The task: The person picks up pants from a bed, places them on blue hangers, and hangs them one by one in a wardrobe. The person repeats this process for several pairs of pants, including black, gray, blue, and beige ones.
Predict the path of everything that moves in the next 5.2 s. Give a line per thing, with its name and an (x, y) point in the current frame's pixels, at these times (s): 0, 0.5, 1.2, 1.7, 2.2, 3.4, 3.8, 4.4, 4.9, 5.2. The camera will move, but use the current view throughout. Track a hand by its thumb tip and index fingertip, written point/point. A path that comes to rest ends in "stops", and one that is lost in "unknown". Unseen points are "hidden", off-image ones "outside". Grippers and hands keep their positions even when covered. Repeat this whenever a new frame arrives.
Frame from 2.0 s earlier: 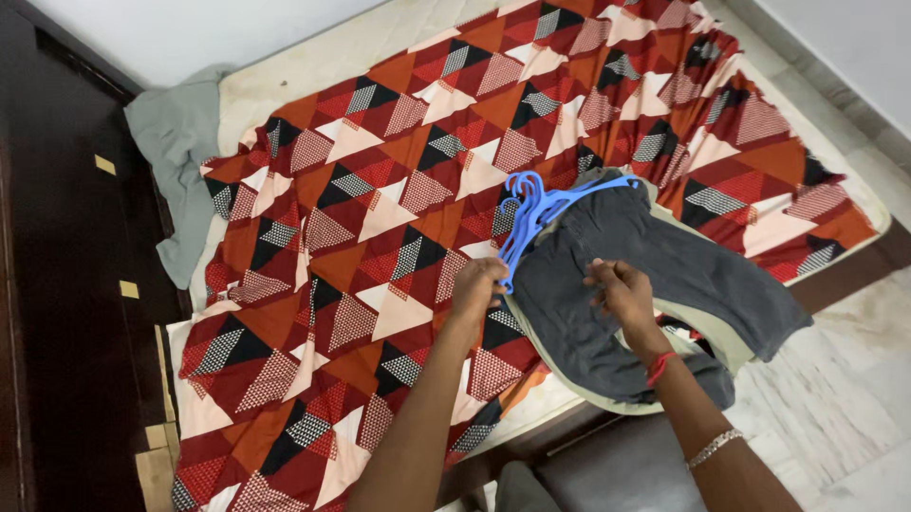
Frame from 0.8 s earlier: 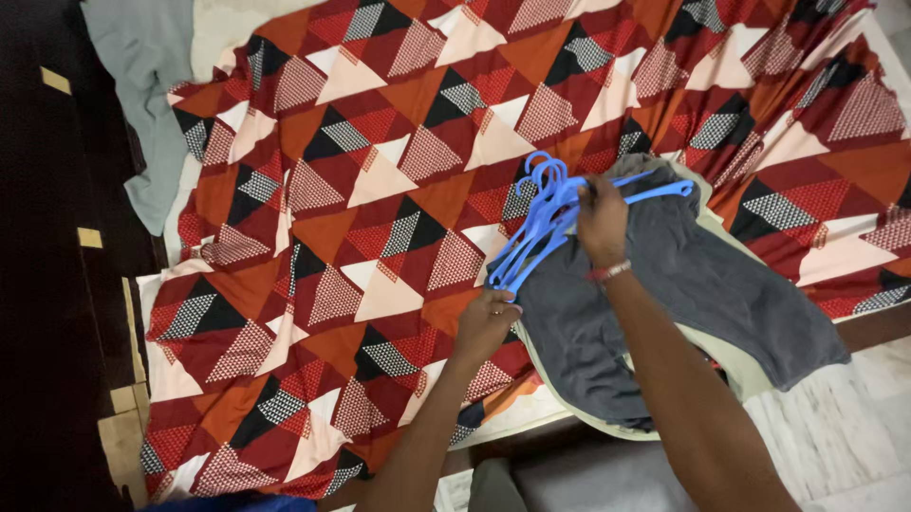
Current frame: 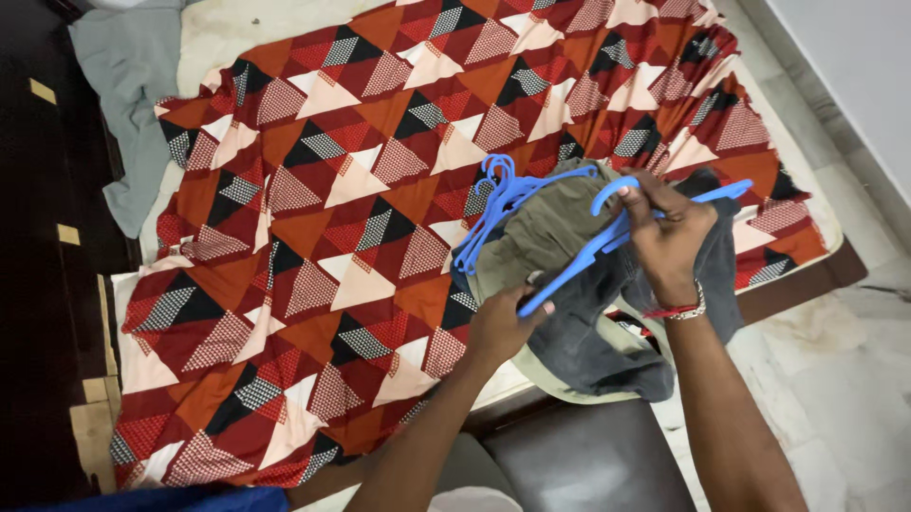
dark gray pants: (626, 292) (567, 296) (513, 279) (423, 305) (309, 369) outside outside outside outside outside
blue plastic hanger: (622, 228) (574, 207) (413, 202) (272, 247) (57, 380) outside outside outside outside outside
left hand: (554, 310)/(534, 296) (463, 300)/(453, 298) (340, 483)/(305, 425) outside outside outside outside outside outside outside
right hand: (627, 184)/(630, 171) (640, 296)/(626, 244) (602, 244)/(582, 197) (511, 324)/(489, 266) (311, 416)/(302, 335) outside outside outside outside outside

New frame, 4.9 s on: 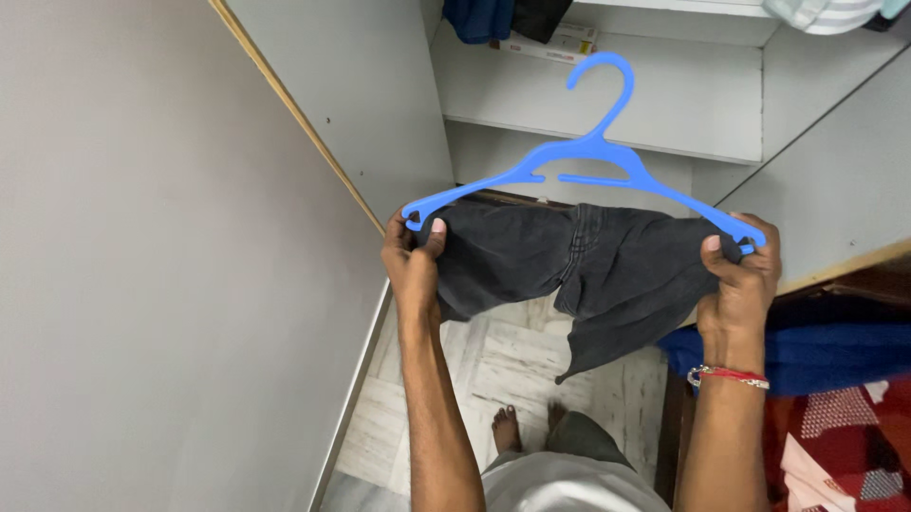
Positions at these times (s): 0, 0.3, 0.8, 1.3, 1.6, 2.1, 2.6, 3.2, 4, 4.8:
dark gray pants: (569, 270) (548, 251) (478, 214) (428, 149) (371, 83) outside outside outside outside outside
blue plastic hanger: (588, 149) (569, 162) (464, 101) outside outside outside outside outside hidden outside
left hand: (440, 225)/(420, 204) (426, 217)/(406, 200) (345, 182)/(314, 165) (247, 56)/(217, 30) outside outside outside outside outside outside
right hand: (703, 239)/(734, 225) (676, 225)/(705, 222) (579, 192)/(589, 153) (517, 80)/(538, 65) outside outside outside outside outside outside

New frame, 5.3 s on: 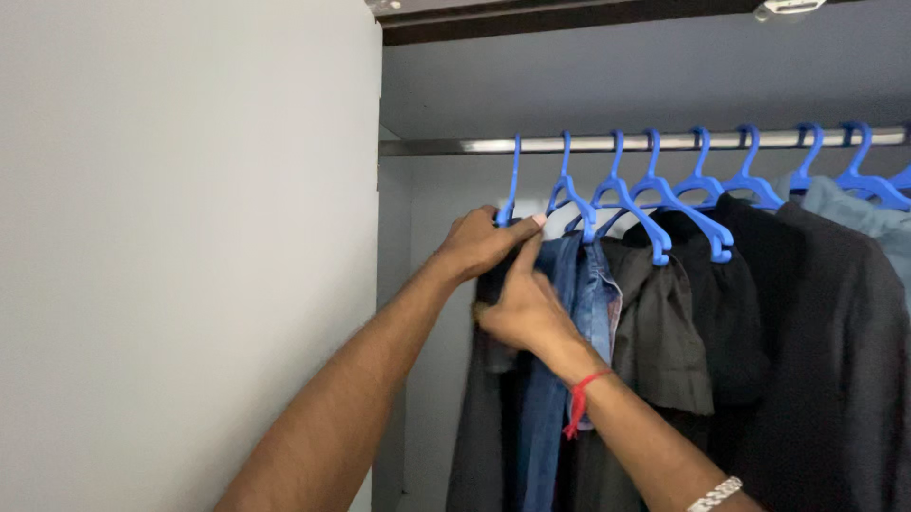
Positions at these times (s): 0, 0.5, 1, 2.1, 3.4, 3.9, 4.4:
dark gray pants: (487, 384) (489, 369) (498, 366) outside stops
blue plastic hanger: (508, 209) (516, 195) (521, 206) (528, 224) hidden hidden hidden
left hand: (535, 223)/(498, 226) (517, 233)/(485, 209) (523, 234)/(520, 209) (540, 330)/(526, 313) outside outside unknown
right hand: (473, 309)/(544, 219) (570, 236)/(578, 196) (557, 255)/(558, 207) (608, 346)/(602, 344) outside unknown

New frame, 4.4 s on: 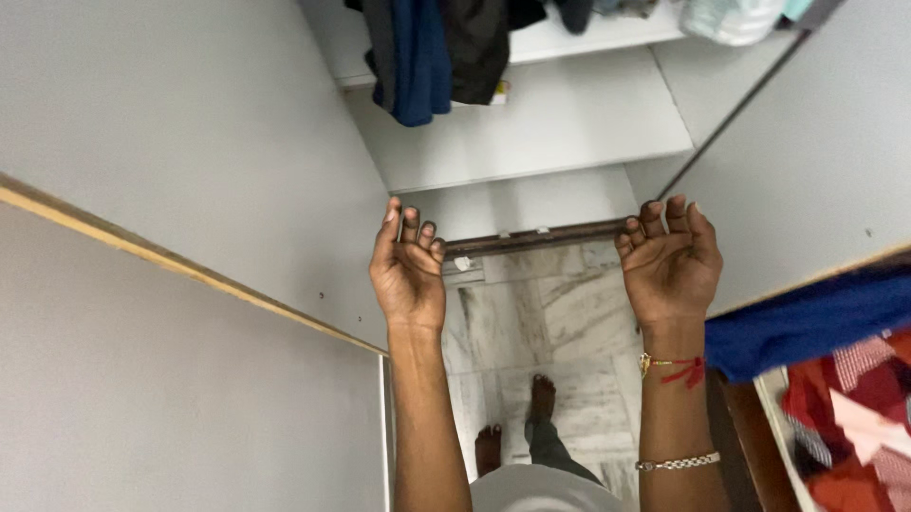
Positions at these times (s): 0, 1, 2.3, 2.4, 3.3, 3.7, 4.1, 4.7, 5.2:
left hand: (393, 213)/(398, 202) (652, 227)/(660, 222) outside outside outside outside outside outside outside
right hand: (696, 206)/(678, 206) outside outside outside outside outside outside outside outside

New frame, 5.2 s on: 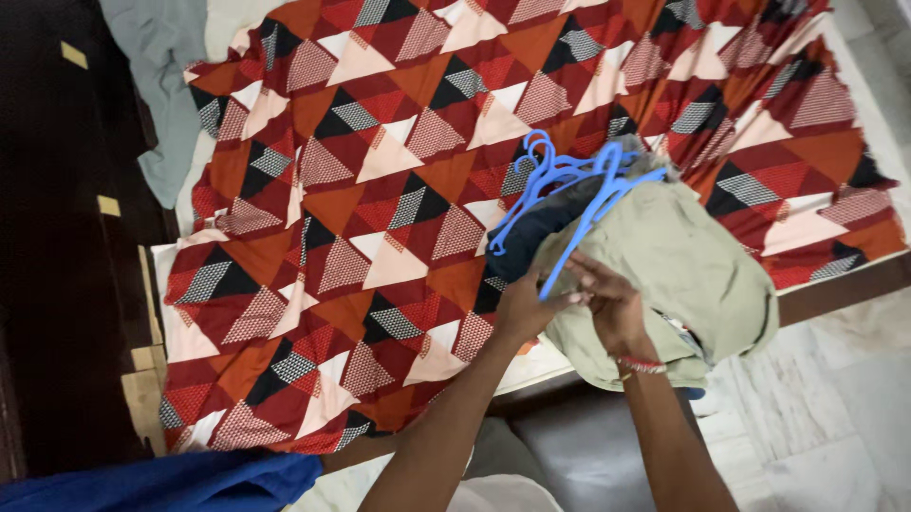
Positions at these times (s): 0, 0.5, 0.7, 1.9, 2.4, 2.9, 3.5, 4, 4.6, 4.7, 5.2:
beige pants: (662, 270) (627, 305) (612, 306) (446, 250) (414, 271) (387, 276) (357, 288) (363, 296) (399, 286) (384, 271) (340, 317)
blue plastic hanger: (609, 189) (601, 233) (598, 243) (279, 123) (306, 200) (242, 137) (227, 191) (231, 145) (251, 132) (201, 102) (6, 220)
left hand: (569, 298)/(542, 274) (536, 313)/(536, 304) (526, 314)/(523, 309) (238, 283)/(148, 290) (198, 358)/(149, 357) (113, 384)/(112, 354) (122, 439)/(52, 365) (118, 424)/(19, 407) (116, 478)/(36, 417) (90, 475)/(25, 421) outside
right hand: (589, 282)/(571, 256) (643, 234)/(627, 202) (632, 247)/(625, 228) (491, 161)/(554, 172) (510, 232)/(566, 235) (509, 216)/(553, 225) (483, 230)/(519, 235) (505, 251)/(529, 225) (551, 243)/(549, 187) (554, 216)/(550, 155) (445, 205)/(448, 158)

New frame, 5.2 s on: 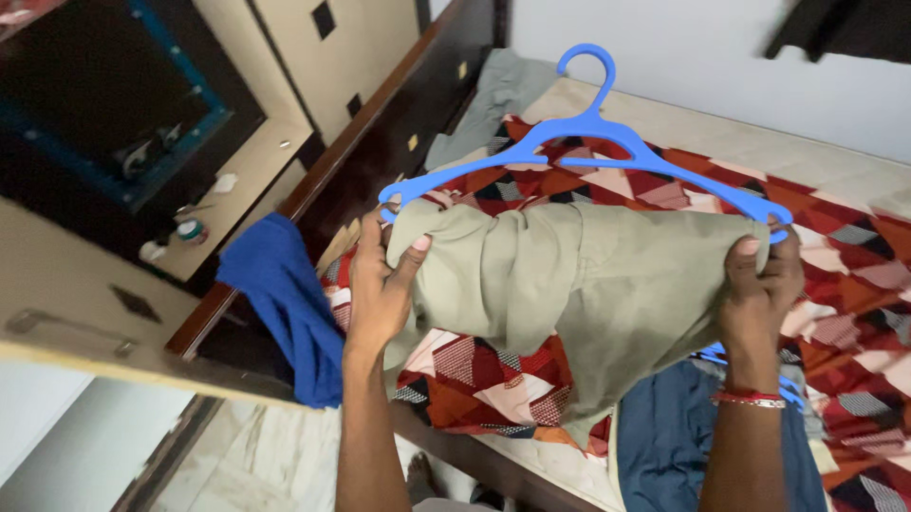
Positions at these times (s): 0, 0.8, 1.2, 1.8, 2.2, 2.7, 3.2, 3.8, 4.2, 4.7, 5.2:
beige pants: (562, 284) (351, 353) (200, 420) outside outside outside outside outside hidden hidden hidden
blue plastic hanger: (587, 128) (297, 211) (103, 298) outside outside outside outside hidden hidden hidden hidden
left hand: (429, 237)/(410, 214) (161, 373)/(156, 359) outside outside outside outside outside unknown
right hand: (747, 237)/(744, 230) (487, 228)/(496, 235) (309, 279)/(325, 262) (64, 397)/(86, 381) outside outside outside unknown

